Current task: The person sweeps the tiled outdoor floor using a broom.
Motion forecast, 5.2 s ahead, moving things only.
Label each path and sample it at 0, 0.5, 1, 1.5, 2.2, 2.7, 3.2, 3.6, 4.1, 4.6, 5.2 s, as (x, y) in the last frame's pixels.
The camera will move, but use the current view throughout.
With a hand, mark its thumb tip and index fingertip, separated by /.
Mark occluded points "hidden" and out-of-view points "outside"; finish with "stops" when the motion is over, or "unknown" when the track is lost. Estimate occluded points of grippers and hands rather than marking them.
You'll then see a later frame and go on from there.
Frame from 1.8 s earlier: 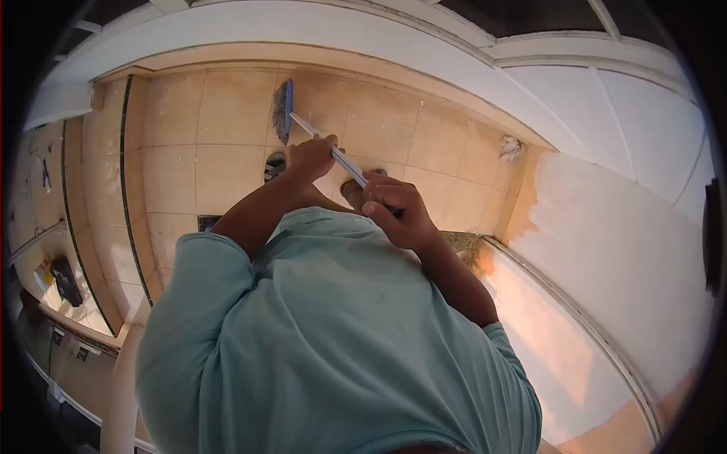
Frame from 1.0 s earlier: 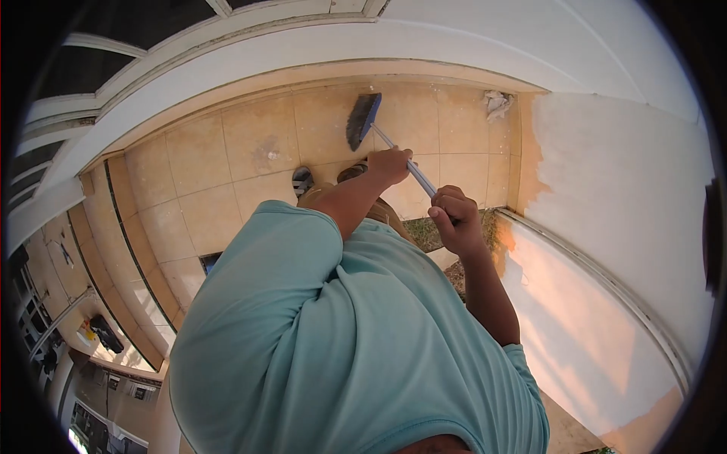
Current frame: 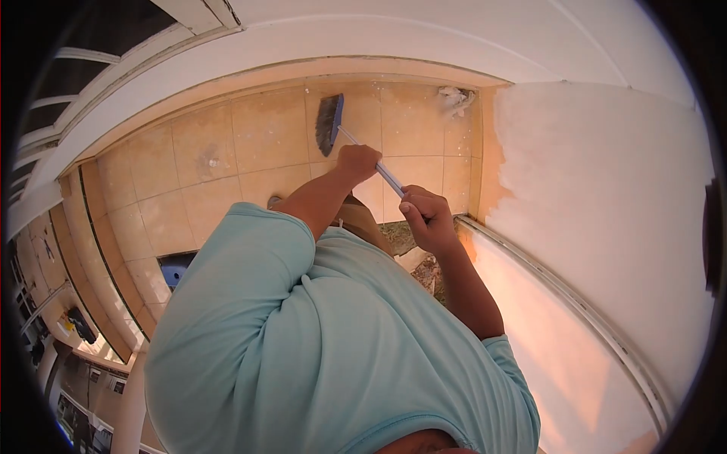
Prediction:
broom with blue head and silver handle: (379, 168) (322, 212) (353, 176) (507, 134) (255, 254) (157, 294) (109, 291) (86, 298) (58, 273) (41, 284) (42, 263)
left hand: (375, 168)/(370, 165) (331, 197)/(329, 195) (349, 172)/(334, 172) (496, 139)/(484, 132) (277, 219)/(270, 216) (182, 232)/(187, 241) (136, 249)/(143, 255) (111, 263)/(114, 265) (78, 247)/(82, 250) (49, 259)/(55, 266) (48, 245)/(52, 251)
right hand: (393, 206)/(410, 216) (340, 290)/(365, 288) (391, 204)/(406, 206) (522, 164)/(533, 170) (287, 318)/(303, 308) (115, 370)/(126, 333) (52, 307)/(55, 284) (48, 322)/(49, 309) (28, 279)/(29, 279) unknown

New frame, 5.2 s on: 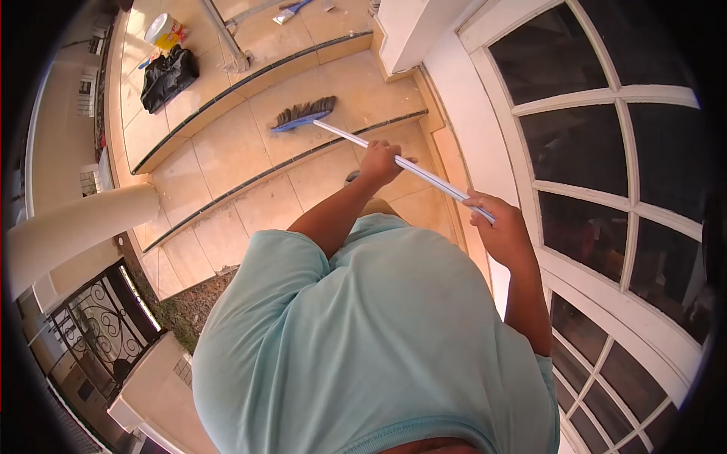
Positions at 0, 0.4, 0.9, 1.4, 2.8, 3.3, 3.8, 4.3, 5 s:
broom with blue head and silver handle: (399, 160) (412, 124) (421, 137) (433, 137) (466, 193) (445, 160) (438, 137) (459, 161) (459, 170)
left hand: (412, 160)/(393, 159) (420, 132)/(406, 127) (424, 139)/(413, 135) (430, 139)/(417, 133) (436, 174)/(445, 176) (422, 155)/(425, 152) (416, 130)/(421, 130) (432, 150)/(439, 143) (434, 162)/(433, 147)
right hand: (478, 215)/(468, 202) (466, 202)/(458, 183) (481, 217)/(469, 196) (485, 218)/(477, 196) (512, 271)/(508, 257) (480, 221)/(482, 209) (477, 198)/(476, 188) (499, 240)/(499, 221) (505, 245)/(505, 230)

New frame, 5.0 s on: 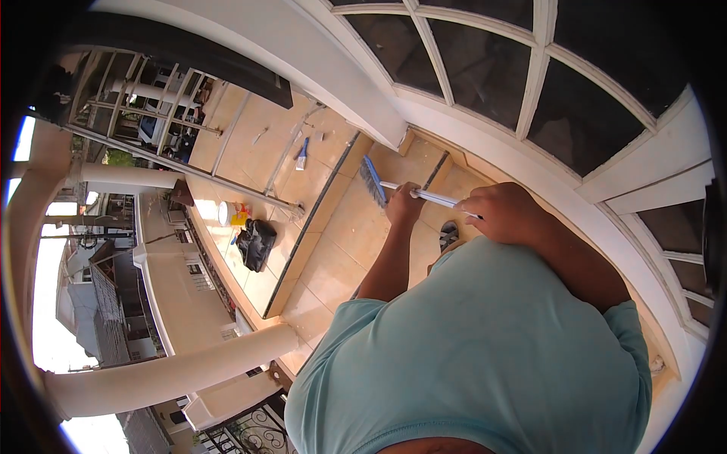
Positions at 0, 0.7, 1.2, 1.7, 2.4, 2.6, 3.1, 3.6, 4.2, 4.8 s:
broom with blue head and silver handle: (420, 193) (412, 187) (413, 186) (412, 167) (420, 173) (414, 181) (393, 175) (420, 200) (434, 189) (390, 211)
left hand: (426, 198)/(418, 188) (418, 191)/(409, 183) (419, 186)/(416, 182) (415, 171)/(422, 162) (420, 176)/(428, 170) (439, 195)/(448, 189) (426, 182)/(436, 179) (461, 209)/(470, 205) (467, 203)/(471, 200) (427, 210)/(430, 208)
right hand: (471, 220)/(463, 209) (445, 210)/(444, 199) (449, 211)/(447, 205) (452, 176)/(448, 167) (462, 187)/(458, 179) (484, 210)/(482, 199) (463, 187)/(461, 177) (509, 231)/(503, 213) (509, 231)/(509, 217) (486, 217)/(474, 202)

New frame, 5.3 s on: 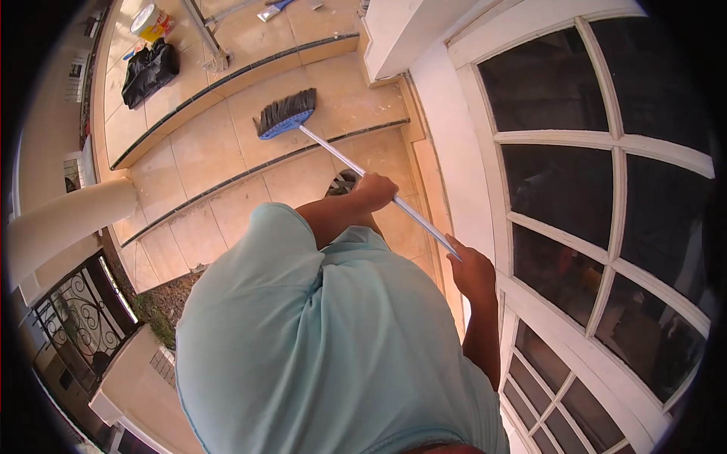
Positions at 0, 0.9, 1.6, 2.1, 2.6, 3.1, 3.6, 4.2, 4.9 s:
broom with blue head and silver handle: (361, 173) (360, 183) (412, 195) (416, 199) (435, 199) (466, 251) (468, 269) (464, 273) (444, 231)
left hand: (385, 192)/(386, 193) (377, 200)/(384, 198) (420, 222)/(428, 224) (415, 224)/(418, 225) (424, 226)/(428, 231) (441, 234)/(442, 236) (442, 245)/(443, 248) (441, 255)/(443, 256) (422, 220)/(425, 217)
right hand: (451, 255)/(449, 235) (451, 269)/(450, 255) (478, 306)/(484, 292) (465, 303)/(472, 289) (465, 315)/(472, 303) (483, 329)/(490, 318) (480, 345)/(486, 336) (474, 344)/(477, 336) (460, 310)/(463, 301)

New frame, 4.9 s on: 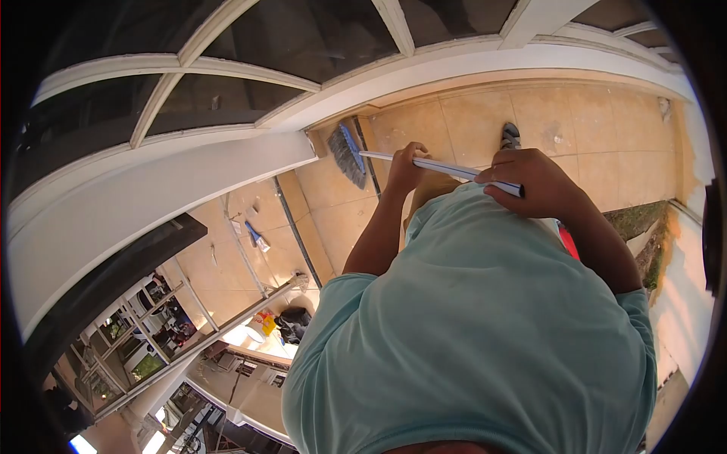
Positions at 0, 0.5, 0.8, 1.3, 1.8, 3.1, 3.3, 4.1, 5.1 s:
broom with blue head and silver handle: (420, 162) (412, 176) (461, 173) (527, 185) (481, 178) (476, 170) (517, 174) (595, 174) (599, 192)
left hand: (426, 157)/(424, 153) (424, 173)/(425, 168) (461, 167)/(464, 165) (510, 178)/(512, 178) (475, 176)/(478, 175) (475, 173)/(482, 171) (512, 177)/(518, 174) (579, 176)/(585, 172) (583, 191)/(585, 184)
right hand: (495, 194)/(486, 184) (502, 226)/(486, 209) (544, 223)/(533, 209) (605, 241)/(601, 228) (558, 234)/(550, 220) (524, 217)/(517, 206) (569, 233)/(562, 219) (646, 224)/(643, 211) (642, 248)/(643, 235)

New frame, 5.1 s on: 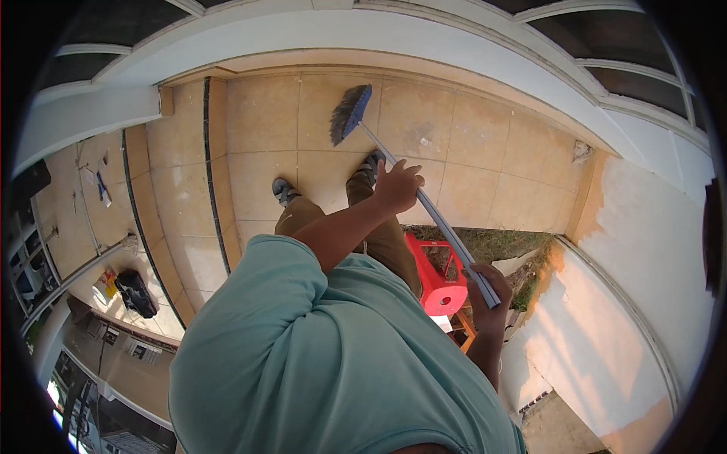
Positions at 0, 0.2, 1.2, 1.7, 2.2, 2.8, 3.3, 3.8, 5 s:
broom with blue head and silver handle: (420, 194) (360, 203) (295, 165) (421, 180) (396, 182) (415, 221) (160, 236) (140, 223) (109, 241)
left hand: (407, 191)/(414, 184) (359, 200)/(366, 191) (302, 159)/(306, 157) (411, 175)/(414, 174) (392, 182)/(396, 175) (416, 205)/(424, 205) (193, 215)/(197, 205) (175, 198)/(177, 185) (136, 217)/(135, 210)
right hand: (468, 277)/(472, 261) (408, 287)/(412, 275) (339, 220)/(337, 211) (454, 244)/(456, 234) (446, 253)/(447, 241) (429, 332)/(434, 332) (188, 358)/(179, 352) (131, 305)/(117, 292) (110, 317)/(95, 308)

